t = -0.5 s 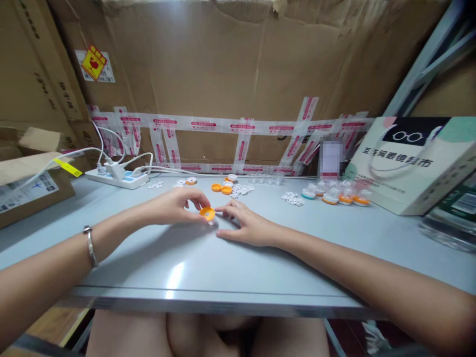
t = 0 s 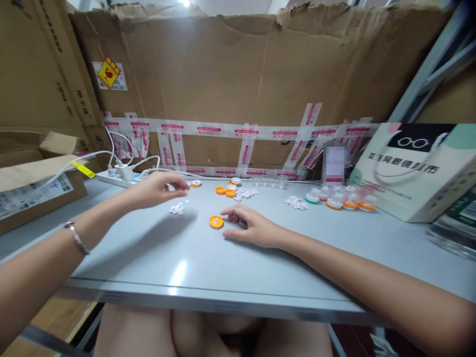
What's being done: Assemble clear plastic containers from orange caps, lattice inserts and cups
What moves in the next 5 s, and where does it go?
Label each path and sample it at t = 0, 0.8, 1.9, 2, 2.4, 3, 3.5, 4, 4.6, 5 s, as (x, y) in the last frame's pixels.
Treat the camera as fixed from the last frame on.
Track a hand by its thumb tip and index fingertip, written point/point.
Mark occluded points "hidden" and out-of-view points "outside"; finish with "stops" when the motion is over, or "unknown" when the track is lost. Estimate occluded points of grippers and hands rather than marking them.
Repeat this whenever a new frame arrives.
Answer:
orange cap: (216, 222) (218, 244) (221, 245) (221, 245) (222, 245) (218, 244) (219, 245) (216, 244) stops
left hand: (189, 198)/(188, 196) (159, 206)/(157, 207) (162, 203)/(156, 205) (163, 203)/(155, 204) (163, 203)/(160, 198) (213, 237)/(215, 239) (216, 239)/(219, 244) (209, 255)/(217, 243) stops
right hand: (224, 235)/(221, 217) (219, 261)/(213, 242) (221, 259)/(215, 242) (221, 259)/(216, 242) (223, 257)/(216, 242) (219, 256)/(212, 243) (219, 255)/(211, 243) (216, 252)/(211, 235) (216, 250)/(216, 242) (216, 250)/(214, 242)

